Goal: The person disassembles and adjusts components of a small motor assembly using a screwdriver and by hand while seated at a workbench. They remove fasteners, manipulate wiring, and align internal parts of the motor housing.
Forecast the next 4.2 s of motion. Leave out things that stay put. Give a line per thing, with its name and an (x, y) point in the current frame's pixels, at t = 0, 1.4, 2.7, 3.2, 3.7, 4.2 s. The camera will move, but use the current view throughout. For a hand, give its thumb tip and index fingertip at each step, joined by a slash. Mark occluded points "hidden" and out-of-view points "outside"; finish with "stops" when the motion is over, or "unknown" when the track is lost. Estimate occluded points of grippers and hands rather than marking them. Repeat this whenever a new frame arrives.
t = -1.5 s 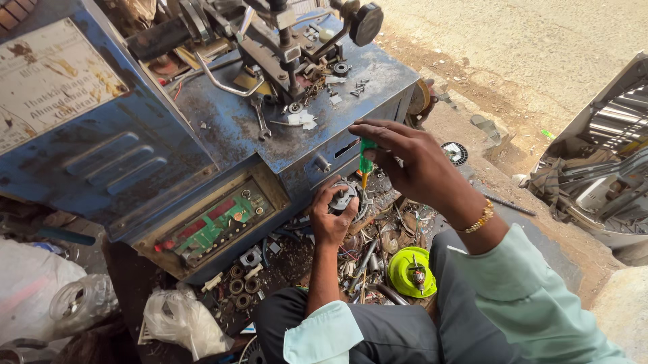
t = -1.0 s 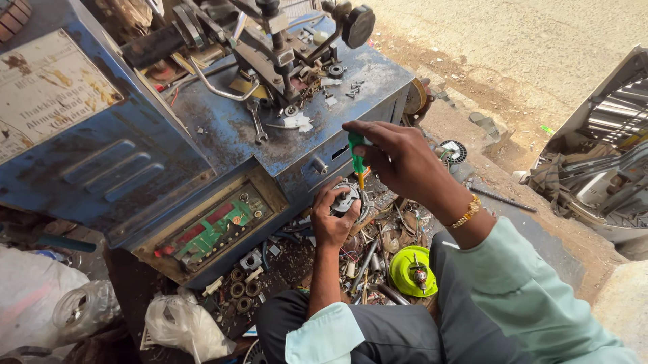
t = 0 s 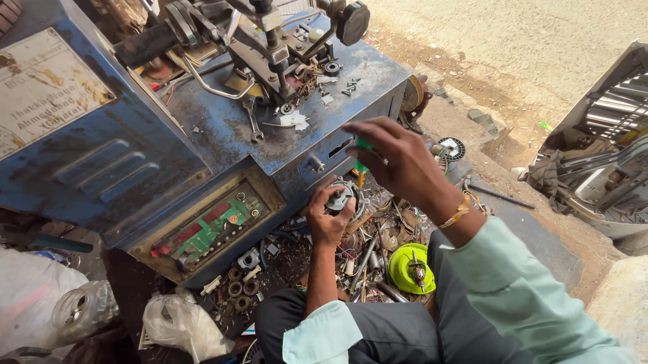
right hand: (350, 152)/(344, 126) (351, 150)/(363, 122) (356, 150)/(339, 131) (353, 148)/(348, 128) (348, 151)/(337, 134) (351, 148)/(340, 128)

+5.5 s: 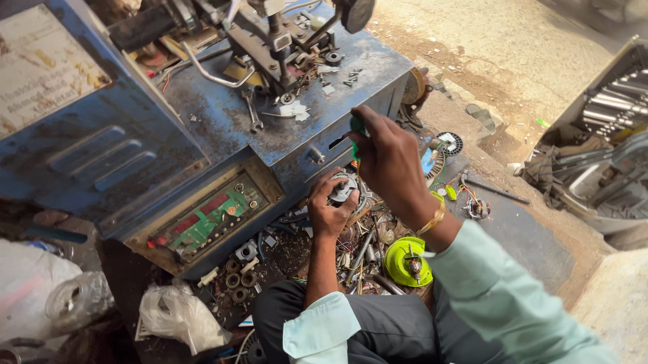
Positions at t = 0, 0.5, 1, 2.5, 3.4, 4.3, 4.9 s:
green-handled screwdriver: (356, 152) (370, 151) (363, 148) (367, 169) hidden (383, 224) (407, 243)
left hand: (356, 192)/(345, 181) (358, 195)/(347, 184) (361, 194)/(350, 183) (362, 199)/(351, 187) (365, 201)/(355, 189) (360, 217)/(325, 192) (357, 213)/(324, 188)
right hand: (355, 134)/(356, 109) (365, 122)/(371, 100) (350, 152)/(349, 139) (376, 123)/(379, 151) (385, 128)/(383, 145) (360, 209)/(358, 206) (391, 201)/(386, 197)

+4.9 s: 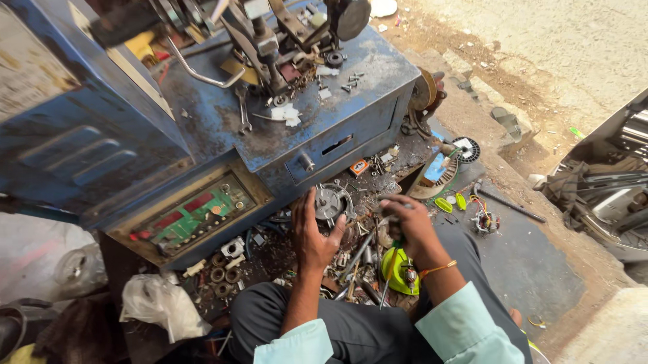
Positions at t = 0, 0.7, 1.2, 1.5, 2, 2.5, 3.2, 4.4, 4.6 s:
green-handled screwdriver: (395, 253) (369, 236) (391, 239) (406, 241) (422, 204) (455, 212) (490, 216) (382, 197) (395, 199)
small metal motor assembly: (330, 202) (337, 199) (344, 194) (343, 196) (344, 192) (349, 194) (346, 197) (361, 211) (370, 210)
left hand: (343, 217)/(312, 188) (354, 218)/(320, 182) (366, 215)/(333, 184) (358, 211)/(336, 185) (360, 206)/(331, 181) (367, 214)/(337, 181) (372, 211)/(333, 187) (371, 221)/(340, 201) (375, 229)/(346, 199)
right hand: (384, 206)/(381, 201) (357, 219)/(358, 210) (405, 205)/(404, 199) (422, 202)/(420, 210) (463, 182)/(460, 196) (500, 212)/(490, 214) (529, 236)/(529, 222) (359, 226)/(375, 192) (367, 223)/(384, 200)

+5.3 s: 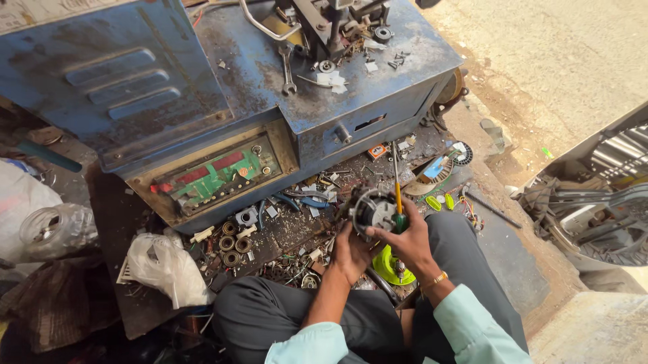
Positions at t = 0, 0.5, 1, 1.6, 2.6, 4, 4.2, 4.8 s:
green-handled screwdriver: (399, 202) (414, 245) (410, 246) (404, 263) (399, 268) (396, 259) (398, 258) (400, 254)
small metal motor assembly: (373, 213) (377, 249) (345, 228) (343, 232) (345, 234) (342, 233) (342, 233) (337, 223)
left hand: (349, 217)/(370, 214) (342, 245)/(370, 224) (325, 222)/(329, 210) (336, 213)/(327, 206) (335, 211)/(325, 208) (336, 215)/(323, 209) (332, 217)/(321, 209) (313, 202)/(329, 203)
right hand: (368, 232)/(392, 194) (378, 285)/(396, 230) (405, 270)/(407, 240) (417, 294)/(409, 264) (409, 292)/(404, 266) (414, 284)/(404, 259) (415, 284)/(403, 259) (414, 282)/(414, 257)

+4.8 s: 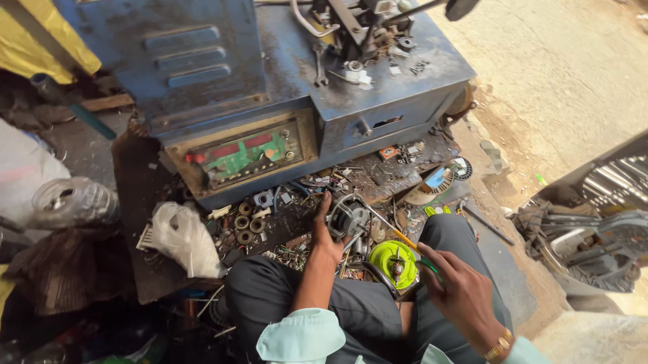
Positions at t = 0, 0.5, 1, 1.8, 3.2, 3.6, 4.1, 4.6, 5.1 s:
green-handled screwdriver: (409, 244) (387, 267) (387, 265) (386, 265) (396, 199) (366, 173) stops
small metal motor assembly: (347, 216) (344, 212) (346, 214) (346, 214) (353, 230) (358, 234) (368, 228) (373, 230) (377, 228)
left hand: (327, 194)/(340, 198) (318, 196)/(336, 196) (321, 195)/(338, 197) (322, 195)/(337, 198) (344, 214)/(335, 211) (351, 217)/(333, 213) (372, 230)/(352, 212) (376, 237)/(353, 210) (362, 234)/(350, 216)
right hand: (421, 271)/(421, 247) (400, 292)/(395, 267) (399, 289)/(394, 264) (398, 290)/(395, 266) (402, 218)/(406, 204) (380, 198)/(391, 179) (384, 237)/(378, 221) (393, 225)/(369, 224) (395, 223)/(370, 225)

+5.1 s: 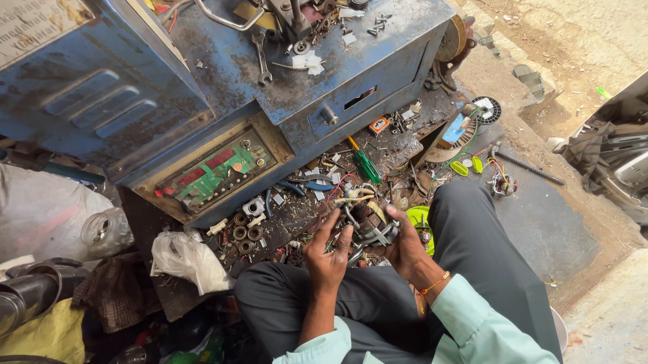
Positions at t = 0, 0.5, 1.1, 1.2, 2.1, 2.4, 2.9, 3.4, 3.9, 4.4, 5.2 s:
small metal motor assembly: (370, 217) (373, 212) (374, 212) (373, 213) (376, 212) (375, 214) (339, 220) (313, 212) (312, 200) (309, 190) (314, 190)
left hand: (349, 229)/(336, 211) (344, 229)/(338, 215) (345, 233)/(339, 221) (344, 232)/(338, 221) (346, 227)/(340, 217) (347, 225)/(341, 216) (317, 242)/(311, 235) (305, 242)/(300, 237) (299, 229)/(293, 225) (316, 226)/(302, 216) (310, 229)/(308, 221)
right hand: (391, 208)/(368, 212) (392, 202)/(375, 203) (393, 206)/(382, 204) (388, 209)/(380, 206) (398, 199)/(382, 205) (395, 201)/(381, 207) (349, 200)/(343, 205) (319, 195)/(330, 186) (320, 227)/(326, 177) (327, 209)/(323, 166) (324, 239)/(324, 226)

